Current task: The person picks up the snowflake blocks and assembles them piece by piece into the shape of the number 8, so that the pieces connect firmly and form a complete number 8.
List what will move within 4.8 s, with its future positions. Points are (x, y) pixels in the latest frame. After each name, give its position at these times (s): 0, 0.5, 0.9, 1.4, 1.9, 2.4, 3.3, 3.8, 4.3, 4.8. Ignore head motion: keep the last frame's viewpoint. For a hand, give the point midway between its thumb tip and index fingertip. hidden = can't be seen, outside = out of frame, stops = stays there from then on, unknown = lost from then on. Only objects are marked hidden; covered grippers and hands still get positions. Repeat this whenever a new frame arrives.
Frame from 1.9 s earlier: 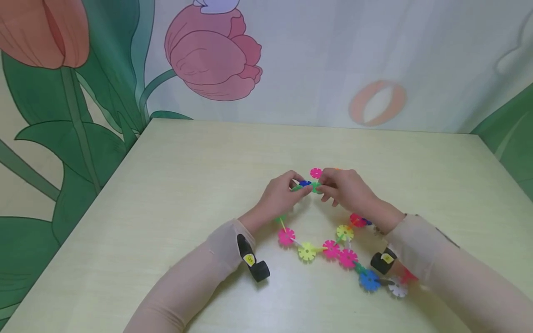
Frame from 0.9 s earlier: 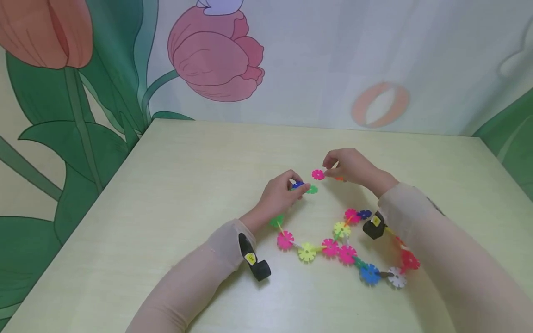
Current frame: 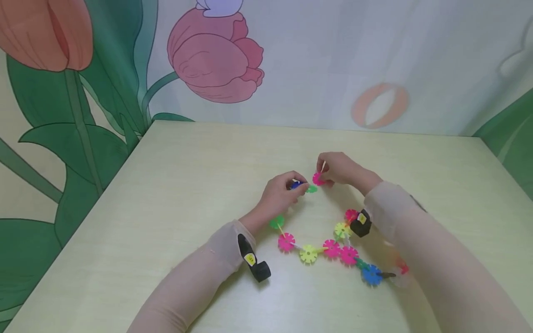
pink snowflake block: (318, 179) (324, 183) (323, 188) (323, 191) (321, 191) (316, 194) (313, 194) stops
orange snowflake block: hidden hidden hidden hidden hidden hidden (337, 174) (338, 174) (335, 175) (324, 193)
left hand: (306, 183) (304, 183) (305, 184) (307, 183) (309, 188) stops
right hand: (316, 176) (320, 180) (320, 184) (318, 185) (317, 185) (324, 180) (334, 175) (336, 174) (333, 177) (325, 195)

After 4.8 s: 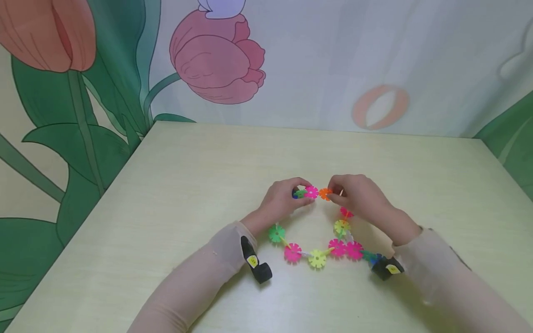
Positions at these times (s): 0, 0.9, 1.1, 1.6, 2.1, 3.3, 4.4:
pink snowflake block: (311, 192) (311, 194) (310, 193) (308, 195) (307, 198) (307, 211) hidden
orange snowflake block: (325, 193) (321, 197) (319, 196) (318, 199) (317, 202) (318, 211) (325, 220)
left hand: (309, 191) (310, 192) (310, 193) (307, 194) (306, 199) (308, 209) (312, 220)
right hand: (326, 195) (319, 199) (318, 199) (336, 194) (352, 200) (322, 202) (328, 220)

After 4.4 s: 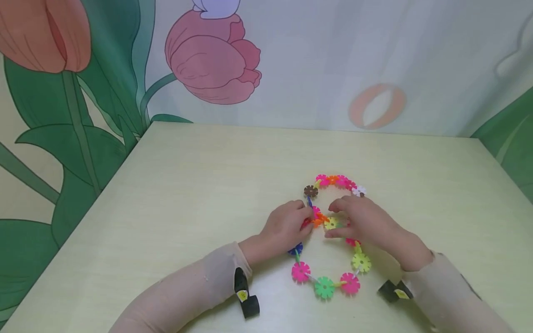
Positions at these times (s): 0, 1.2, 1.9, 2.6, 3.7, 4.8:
left hand: (308, 220) (308, 219) (310, 221) (312, 221) (313, 220) (296, 189)
right hand: (324, 220) (324, 221) (322, 222) (321, 222) (316, 220) (307, 206)

